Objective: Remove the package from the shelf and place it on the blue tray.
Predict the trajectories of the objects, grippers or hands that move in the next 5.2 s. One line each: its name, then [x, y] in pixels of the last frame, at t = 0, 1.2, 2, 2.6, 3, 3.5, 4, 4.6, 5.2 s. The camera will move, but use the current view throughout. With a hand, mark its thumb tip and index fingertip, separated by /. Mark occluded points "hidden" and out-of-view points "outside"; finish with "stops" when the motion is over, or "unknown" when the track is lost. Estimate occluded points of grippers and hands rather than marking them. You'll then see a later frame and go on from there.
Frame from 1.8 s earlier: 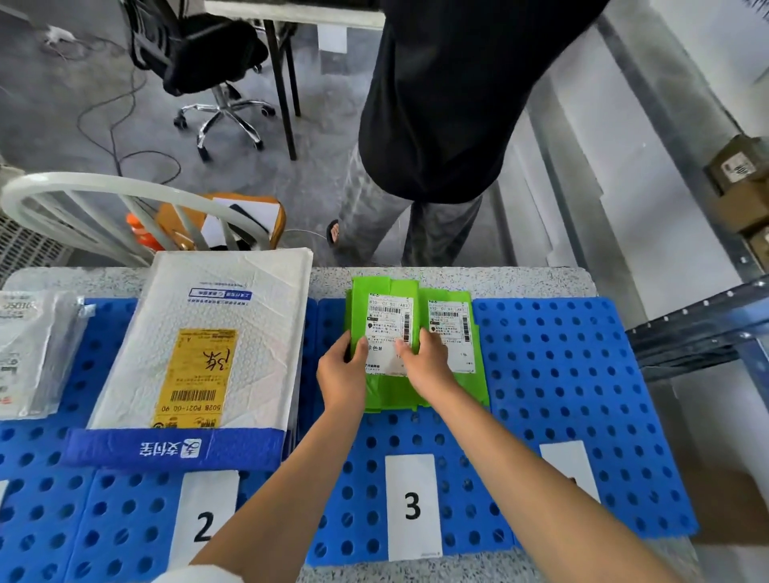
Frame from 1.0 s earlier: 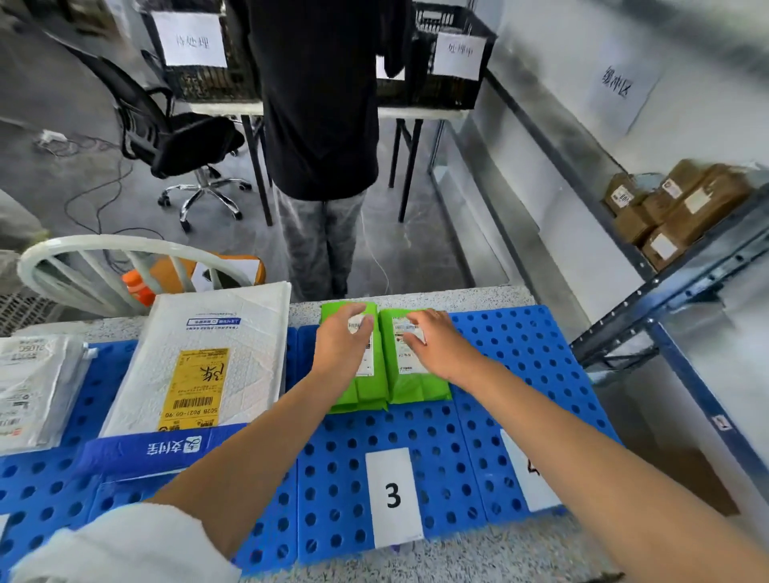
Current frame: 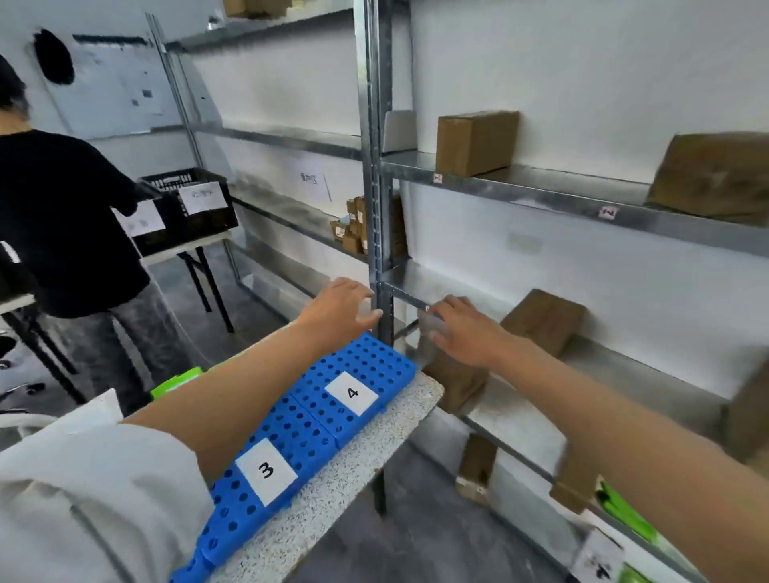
bunch of green mailers with white labels: [626, 511] [626, 511] [626, 511] [626, 511] [626, 511] [653, 504] [648, 504] [654, 524] [638, 548]
left hand: [381, 309]/[372, 291] [594, 539]/[592, 497] [713, 555]/[692, 524] [656, 497]/[646, 481] [621, 500]/[621, 495] [628, 495]/[620, 484] [627, 494]/[620, 490] [636, 510]/[628, 509] [618, 535]/[610, 522]
right hand: [432, 331]/[431, 314] outside outside [704, 551]/[715, 546] [654, 516]/[662, 515] [651, 512]/[658, 522] [643, 511]/[659, 524] [656, 529]/[657, 531] [646, 557]/[641, 547]

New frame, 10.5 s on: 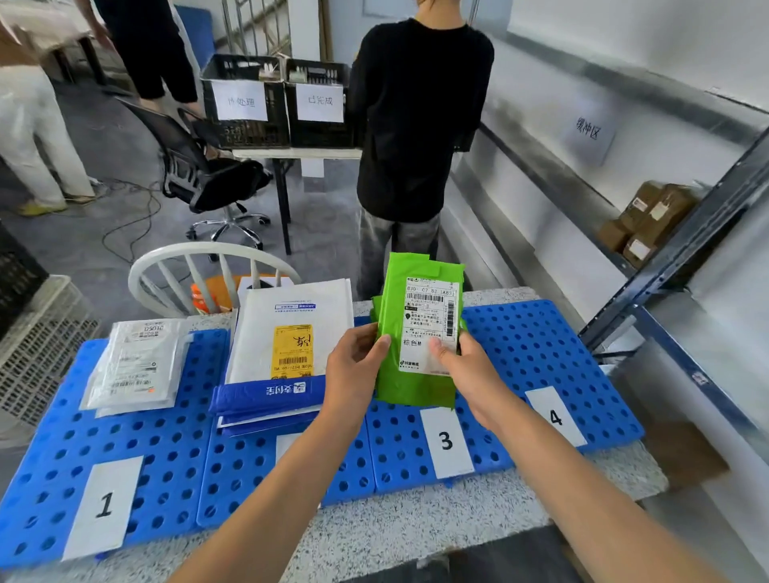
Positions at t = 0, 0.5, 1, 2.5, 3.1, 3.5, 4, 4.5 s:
bunch of green mailers with white labels: [421, 331] [451, 288] [467, 288] [467, 322] [455, 327] stops
left hand: [385, 334]/[379, 325] [424, 295]/[417, 289] [446, 294]/[436, 291] [449, 316]/[436, 305] [453, 277]/[444, 261] [467, 309]/[462, 283] [578, 355]/[579, 318] outside
right hand: [430, 336]/[429, 326] [463, 292]/[459, 289] [478, 286]/[473, 283] [479, 305]/[476, 299] [499, 294]/[493, 276] [515, 325]/[517, 299] [629, 395]/[640, 363] outside

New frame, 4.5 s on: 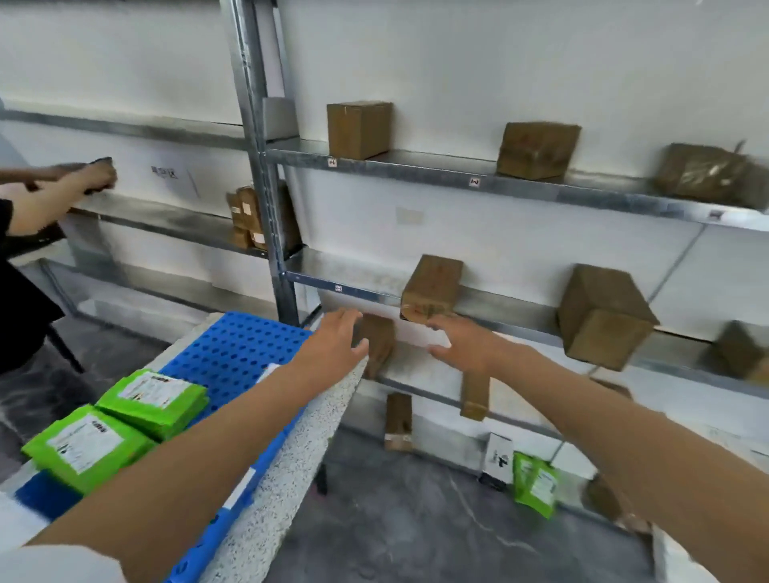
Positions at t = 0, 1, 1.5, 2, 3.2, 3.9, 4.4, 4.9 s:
left hand: [367, 336]/[359, 312] outside outside [684, 418]/[679, 406] [598, 473]/[585, 466] [543, 503]/[536, 500] [534, 488]/[522, 482] [524, 479]/[522, 486]
right hand: [427, 346]/[423, 319] outside outside [735, 436]/[745, 426] [635, 484]/[632, 479] [566, 504]/[569, 503] [540, 487]/[552, 487] [542, 490]/[548, 488]

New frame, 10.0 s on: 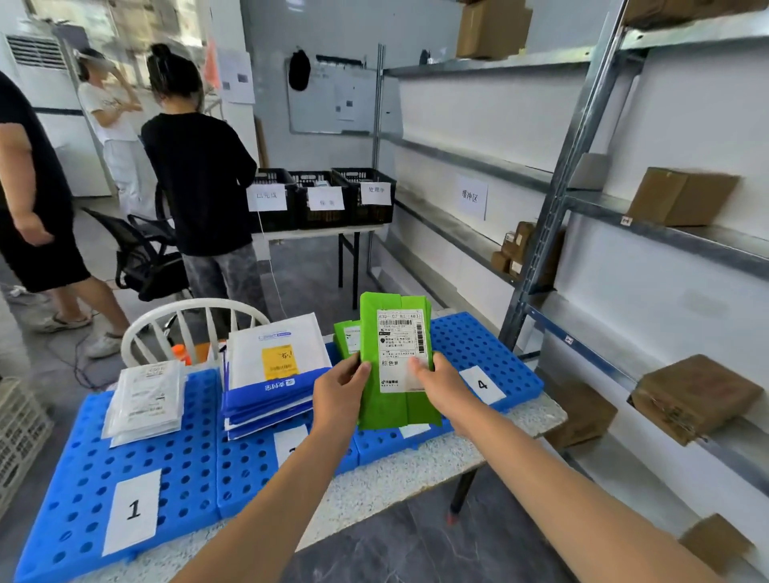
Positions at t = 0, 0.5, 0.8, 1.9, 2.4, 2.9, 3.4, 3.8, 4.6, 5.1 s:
bunch of green mailers with white labels: [398, 359] [411, 335] [420, 317] [425, 314] [402, 313] [396, 319] [395, 328] [396, 326] [371, 324] [359, 337]
left hand: [366, 362]/[363, 351] [384, 335]/[376, 328] [397, 317]/[388, 313] [408, 316]/[399, 315] [387, 312]/[381, 312] [382, 318]/[375, 320] [386, 327]/[374, 330] [384, 325]/[376, 326] [361, 328]/[352, 319] [349, 338]/[330, 338]
right hand: [412, 353]/[414, 357] [424, 332]/[425, 335] [432, 311]/[431, 314] [433, 310]/[433, 315] [410, 310]/[410, 315] [405, 314]/[409, 316] [402, 325]/[408, 330] [405, 324]/[410, 327] [380, 323]/[382, 328] [390, 315]/[394, 307]

